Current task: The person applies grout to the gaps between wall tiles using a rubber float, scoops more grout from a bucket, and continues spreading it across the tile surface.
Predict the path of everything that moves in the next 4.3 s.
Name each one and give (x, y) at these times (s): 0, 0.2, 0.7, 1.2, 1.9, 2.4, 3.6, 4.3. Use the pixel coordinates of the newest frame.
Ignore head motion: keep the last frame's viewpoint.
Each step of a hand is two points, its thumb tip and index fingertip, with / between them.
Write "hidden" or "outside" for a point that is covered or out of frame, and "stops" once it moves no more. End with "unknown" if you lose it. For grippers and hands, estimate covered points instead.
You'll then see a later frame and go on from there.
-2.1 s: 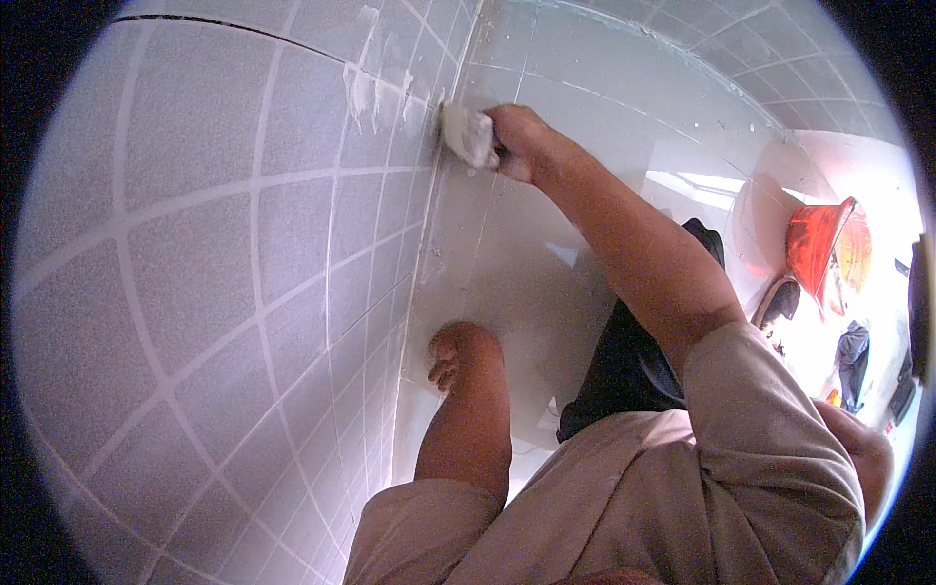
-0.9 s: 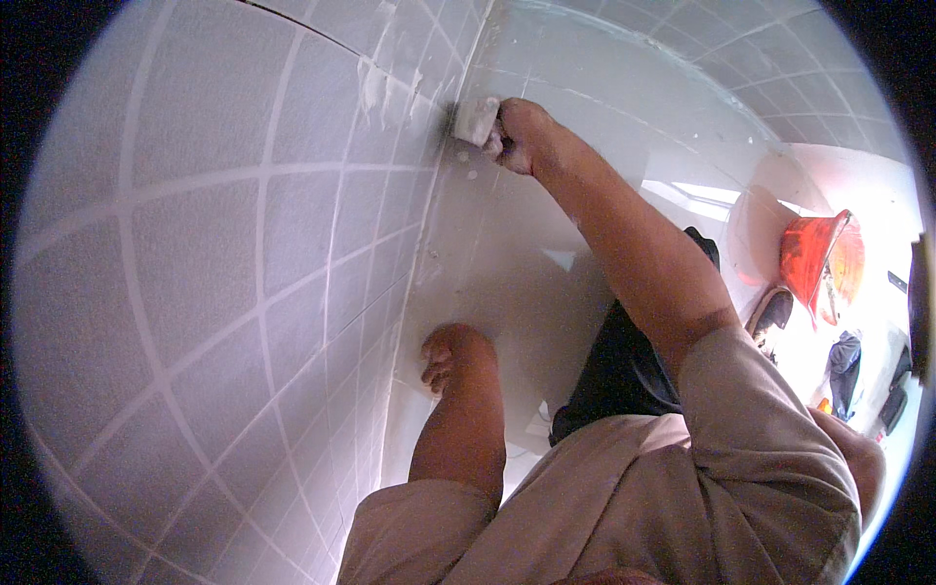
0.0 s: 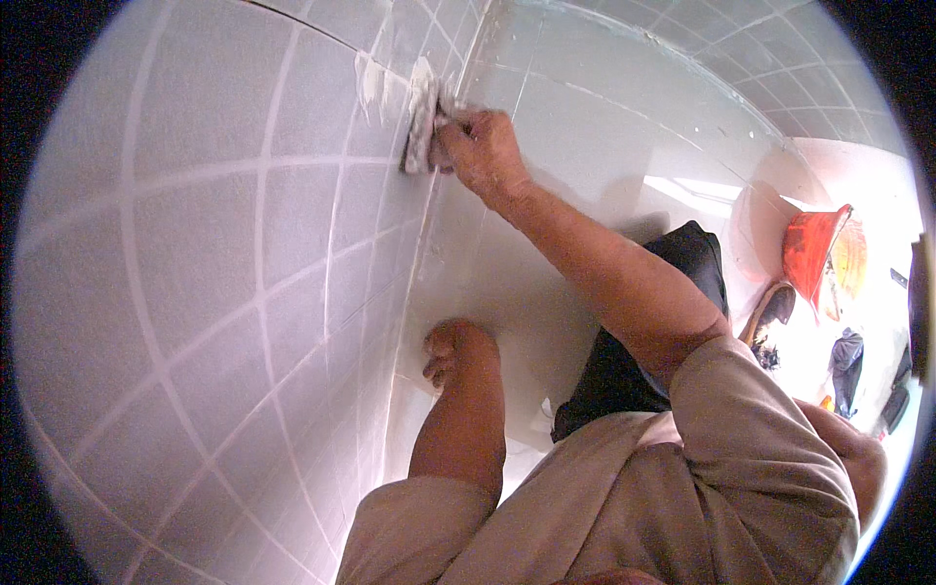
grout-covered rubber float: (423, 129) (435, 137) (422, 133) (442, 54) (416, 56) (454, 93) (374, 27) outside
left hand: (467, 380)/(448, 382) (458, 369)/(442, 375) (473, 380)/(453, 378) (465, 323)/(448, 341) (472, 327)/(459, 342) (479, 333)/(462, 345) (459, 379)/(442, 376) (452, 377)/(437, 374)
right hand: (430, 138)/(428, 137) (437, 142)/(437, 148) (439, 116)/(423, 131) (457, 41)/(441, 69) (457, 48)/(433, 61) (468, 84)/(458, 98) (427, 11)/outside outside

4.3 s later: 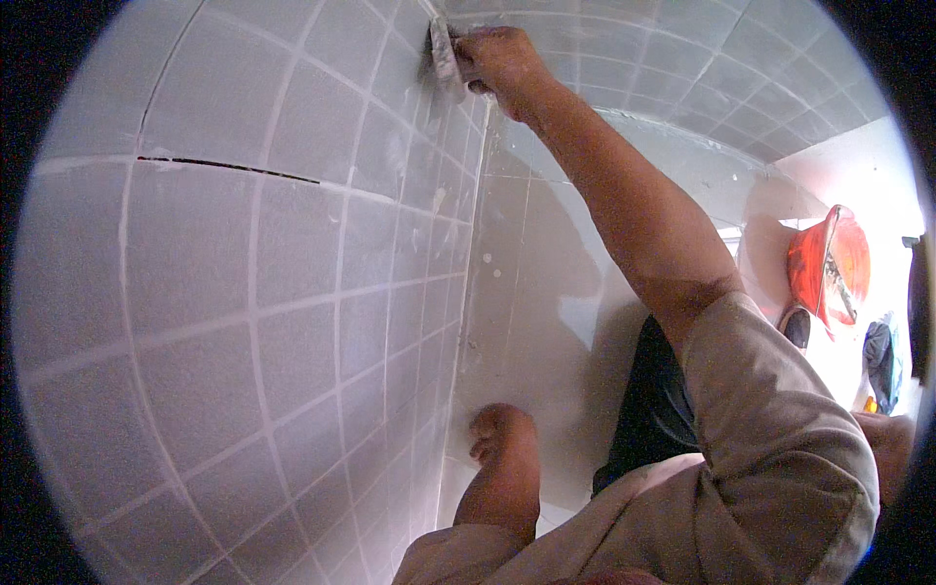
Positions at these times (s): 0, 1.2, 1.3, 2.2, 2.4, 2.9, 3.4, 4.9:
grout-covered rubber float: (446, 60) (421, 114) (443, 147) (459, 119) (454, 232) (502, 224) (479, 220) outside
left hand: (501, 457)/(487, 456) (513, 442)/(503, 445) (511, 441)/(502, 444) (509, 451)/(496, 454) (510, 449)/(497, 453) (517, 433)/(508, 440) (514, 437)/(497, 442) (511, 464)/(498, 464)
right hand: (444, 63)/(449, 67) (442, 109)/(436, 127) (452, 131)/(453, 135) (468, 105)/(458, 120) (449, 197)/(466, 216) (498, 213)/(491, 222) (479, 206)/(469, 212) outside

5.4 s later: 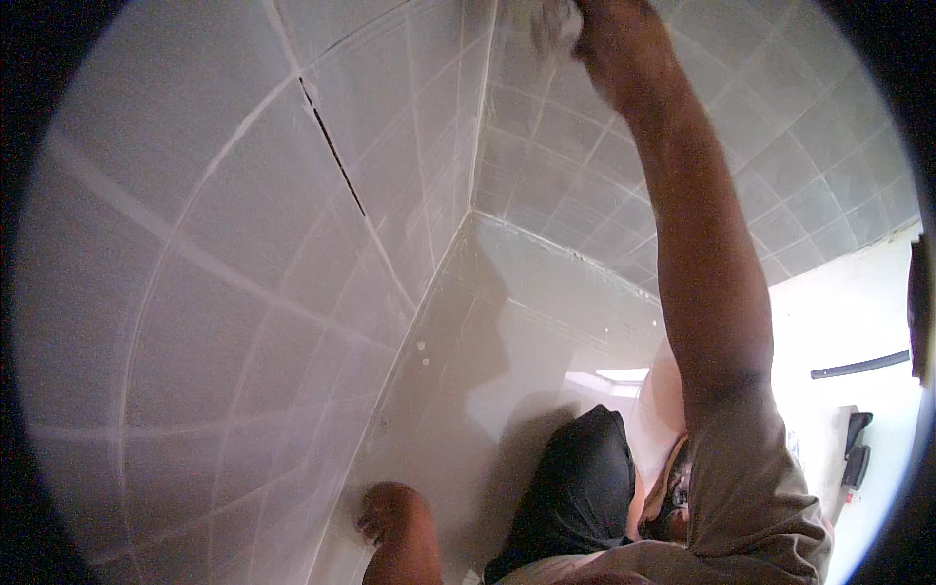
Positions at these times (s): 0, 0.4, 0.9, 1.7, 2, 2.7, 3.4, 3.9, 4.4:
grout-covered rubber float: (553, 25) (490, 41) (496, 69) (534, 5) (487, 72) (414, 128) (446, 145) (415, 194) (464, 155)
left hand: (395, 537)/(381, 539) (392, 516)/(380, 518) (396, 538)/(382, 540) (391, 516)/(378, 518) (390, 534)/(375, 535) (397, 536)/(381, 524) (394, 526)/(380, 527) (402, 507)/(388, 511) (404, 505)/(388, 519)
right hand: (543, 17)/(537, 10) (497, 4)/outside (507, 41)/(479, 32) outside (472, 55)/(455, 59) (455, 111)/(437, 105) (419, 102)/(393, 86) (456, 165)/(440, 189) (491, 127)/(461, 119)

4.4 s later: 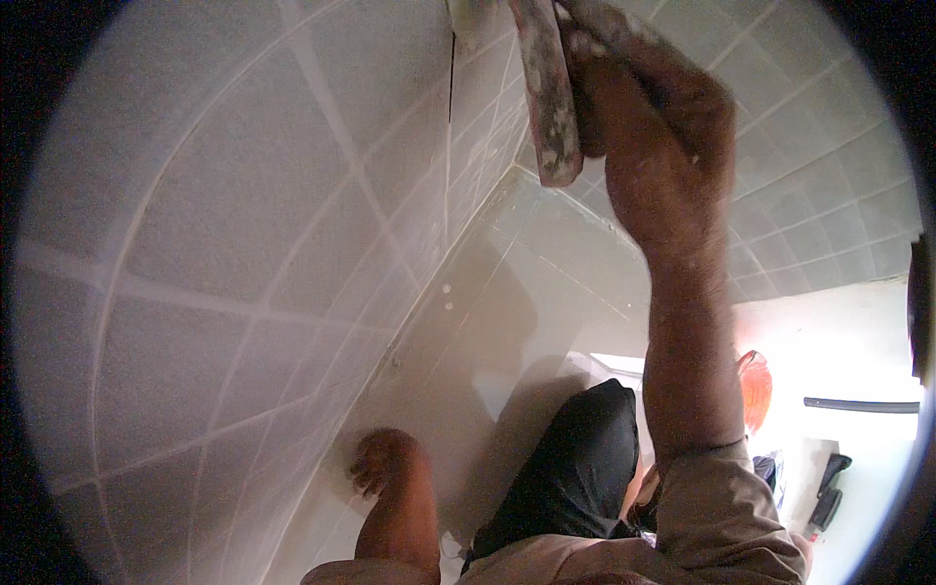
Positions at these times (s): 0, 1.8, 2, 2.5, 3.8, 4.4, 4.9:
grout-covered rubber float: (547, 85) (480, 193) (500, 205) outside (344, 232) (272, 383) (327, 423)
left hand: (392, 461)/(373, 474) (400, 449)/(379, 459) (393, 447)/(373, 460) (394, 459)/(375, 466) (378, 444)/(363, 464) (377, 439)/(362, 465) unknown
right hand: (583, 62)/(548, 51) (480, 192)/(465, 157) (511, 170)/(495, 154) outside (438, 240)/(344, 206) (335, 381)/(273, 386) (383, 407)/(348, 394)

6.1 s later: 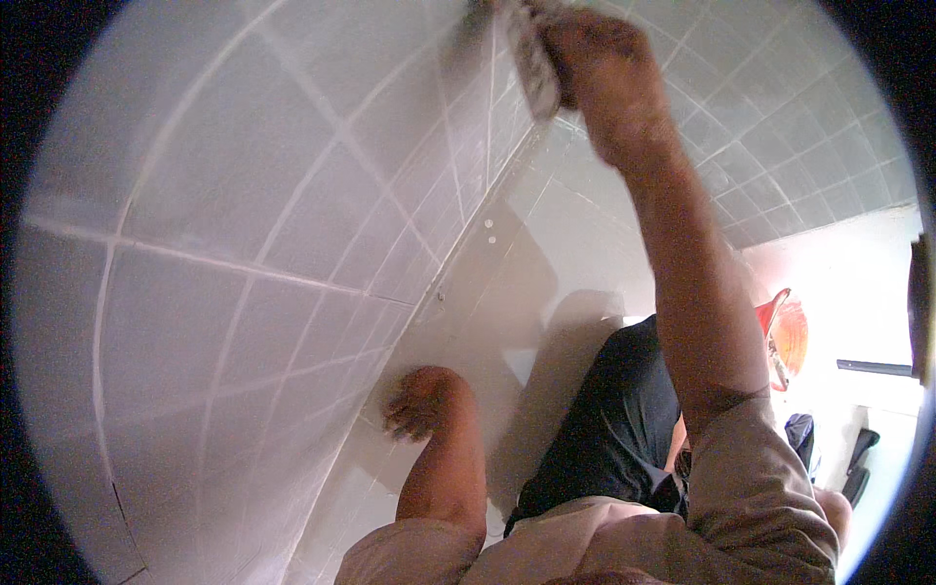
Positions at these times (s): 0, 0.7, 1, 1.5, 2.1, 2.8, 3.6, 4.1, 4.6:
grout-covered rubber float: (528, 54) (473, 180) (420, 237) (355, 265) (367, 302) (368, 262) (426, 224) (497, 36) outside
left hand: (408, 400)/(389, 418) (397, 438)/(375, 436) (376, 446)/(352, 444) (408, 445)/(381, 443) (410, 448)/(385, 447) (407, 448)/(383, 447) (415, 399)/(390, 407) (422, 402)/(404, 406) (426, 424)/(400, 432)
right hand: (514, 54)/(511, 61) (483, 176)/(462, 174) (444, 215)/(437, 237) (386, 292)/(375, 295) (373, 329)/(368, 354) (391, 296)/(379, 296) (458, 200)/(448, 209) (535, 23)/(513, 41) outside

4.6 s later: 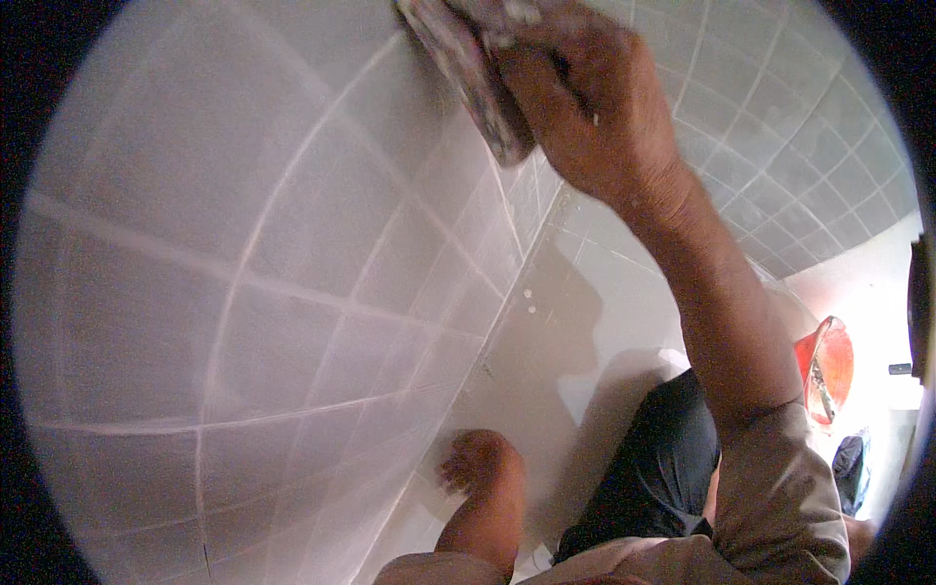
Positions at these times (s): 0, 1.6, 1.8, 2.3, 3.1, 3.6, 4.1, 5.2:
grout-covered rubber float: (468, 76) (818, 365) (837, 333) (836, 354) (819, 337) (813, 303) (795, 274) (796, 270)
metal putty knife: (820, 389) (820, 389) (820, 389) (820, 389) (820, 389) (830, 353) (844, 335) hidden
left hand: (484, 470)/(459, 476) (423, 419)/(411, 417) (634, 331)/(624, 319) (829, 371)/(834, 348) (813, 345)/(816, 322) (812, 305)/(811, 298) (798, 280)/(790, 267) (797, 279)/(791, 266)
right hand: (521, 67)/(485, 41) (825, 354)/(822, 350) (844, 339)/(836, 328) (848, 354)/(841, 345) (843, 355)/(843, 346) (827, 375)/(822, 370) (839, 342)/(838, 343) (830, 324)/(830, 327)

